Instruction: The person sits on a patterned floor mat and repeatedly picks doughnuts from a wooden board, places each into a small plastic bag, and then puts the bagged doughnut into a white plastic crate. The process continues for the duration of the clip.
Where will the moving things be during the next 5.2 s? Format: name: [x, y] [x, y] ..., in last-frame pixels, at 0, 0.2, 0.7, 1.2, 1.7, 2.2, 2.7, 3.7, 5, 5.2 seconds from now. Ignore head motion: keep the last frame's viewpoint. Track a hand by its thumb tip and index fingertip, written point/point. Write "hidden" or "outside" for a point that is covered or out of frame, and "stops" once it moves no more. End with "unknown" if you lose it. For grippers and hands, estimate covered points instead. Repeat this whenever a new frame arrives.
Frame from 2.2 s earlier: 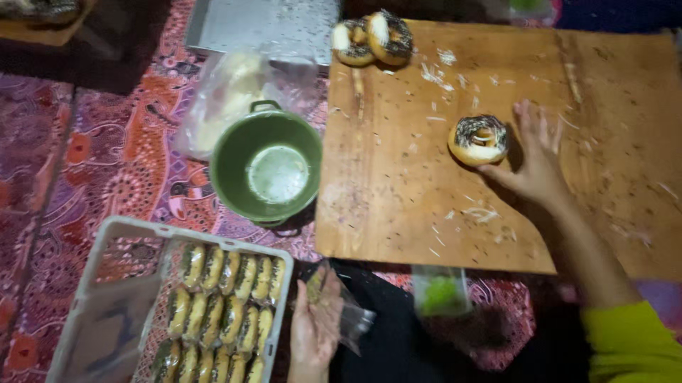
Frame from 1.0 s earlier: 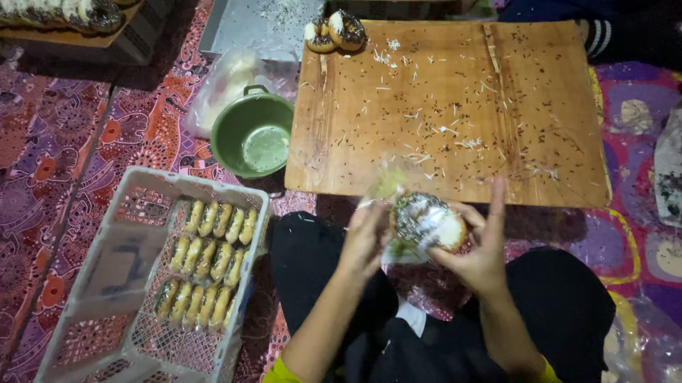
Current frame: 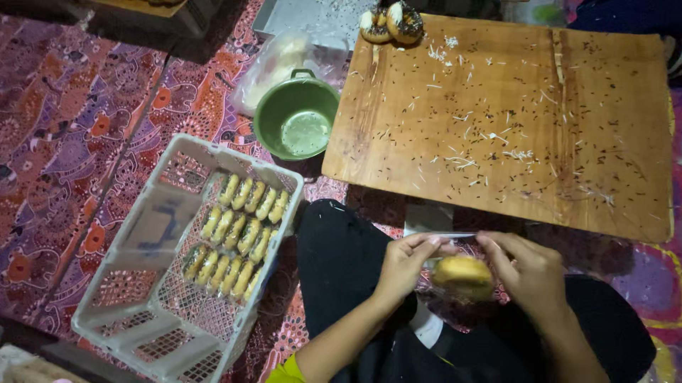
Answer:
chocolate and cheese doughnut: [462, 277] [466, 309] [425, 312] [347, 262] [492, 261] [491, 244] stops
chocolate and cheese doughnut: [405, 22] [405, 22] [405, 22] [405, 22] [405, 22] [405, 22] [394, 14] [420, 177] [466, 262] [471, 304]
small clear plastic bag: [458, 270] [464, 307] [424, 313] [347, 263] [492, 262] [491, 245] stops
small clear plastic bag: hidden hidden hidden hidden hidden [411, 230] [279, 159] [353, 170] [471, 254] [479, 299]
left hand: [438, 245]/[450, 246] [456, 285]/[461, 292] [422, 278]/[451, 264] [325, 261]/[326, 260] [404, 246]/[402, 231] [400, 233]/[395, 200] [268, 145]/[286, 136] [331, 165]/[346, 150] [446, 234]/[449, 227] [453, 266]/[460, 270]
right hand: [486, 248]/[479, 232] [481, 290]/[478, 273] [431, 327]/[425, 297] [372, 253]/[373, 253] [483, 245]/[491, 256] [404, 222]/[406, 221] [370, 25]/[414, 6] [398, 187]/[467, 118] [488, 235]/[482, 227] [486, 274]/[483, 259]

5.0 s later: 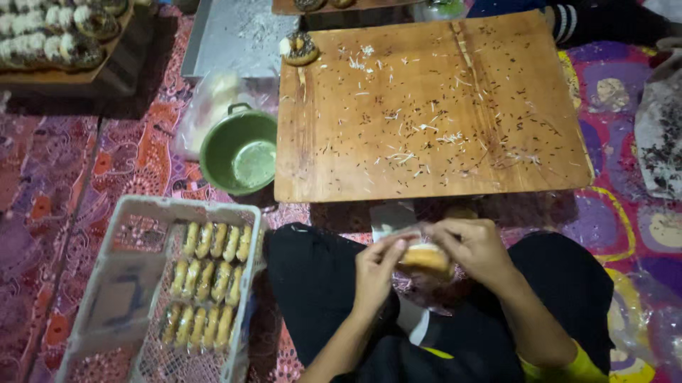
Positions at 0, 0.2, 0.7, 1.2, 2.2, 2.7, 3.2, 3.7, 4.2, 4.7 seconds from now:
chocolate and cheese doughnut: [424, 259] [438, 297] [449, 332] [428, 311] [464, 229] stops
chocolate and cheese doughnut: [298, 48] [298, 48] [298, 48] [298, 48] [298, 48] [298, 48] [298, 48] [318, 97] [333, 174] [370, 199]
small clear plastic bag: [422, 251] [438, 292] [451, 326] [427, 312] [464, 231] stops
small clear plastic bag: hidden hidden hidden hidden [396, 241] [394, 246] [232, 220] [224, 224] [276, 178] [325, 190]
left hand: [398, 237]/[400, 229] [411, 265]/[419, 268] [423, 288]/[429, 295] [411, 300]/[437, 285] [389, 258]/[376, 231] [377, 245]/[371, 227] [225, 207]/[233, 199] [211, 215]/[230, 208] [254, 182]/[277, 170] [327, 191]/[329, 183]
right hand: [433, 231]/[428, 224] [436, 268]/[431, 254] [446, 298]/[451, 290] [432, 337]/[415, 306] [462, 232]/[472, 226] [377, 233]/[381, 230] [290, 82]/[315, 49] [316, 105]/[332, 55] [314, 179]/[339, 102] [366, 223]/[418, 153]

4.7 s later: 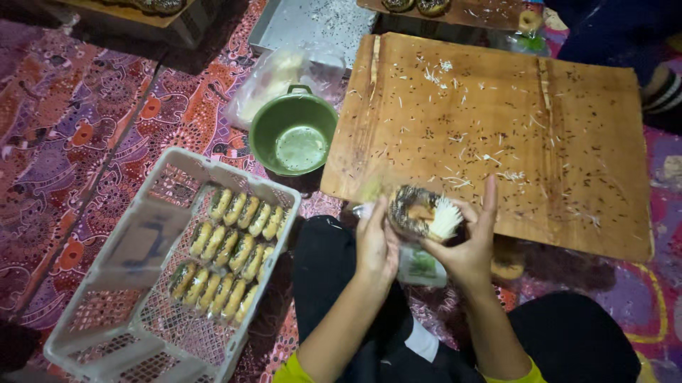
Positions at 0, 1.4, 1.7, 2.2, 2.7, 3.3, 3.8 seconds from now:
chocolate and cheese doughnut: [507, 260] [507, 260] [507, 260] [507, 260] [507, 260] [493, 275] [482, 287]
chocolate and cheese doughnut: [424, 215] [463, 361] [455, 349] [392, 298] [344, 260] [498, 255] [466, 265]
small clear plastic bag: [507, 262] [507, 262] [507, 262] [507, 262] [507, 262] [494, 276] [483, 288]
small clear plastic bag: [386, 198] [481, 354] [470, 345] [399, 298] [350, 266] [511, 260] [477, 271]
left hand: [381, 198]/[383, 190] [458, 334]/[465, 328] [468, 315]/[471, 317] [479, 356]/[505, 340] [333, 290]/[333, 288] [491, 252]/[479, 258] [487, 277]/[461, 254]
right hand: [424, 241]/[499, 180] [491, 312]/[486, 297] [496, 330]/[484, 298] [477, 358]/[459, 320] [381, 269]/[379, 267] [517, 256]/[528, 259] [489, 270]/[479, 261]

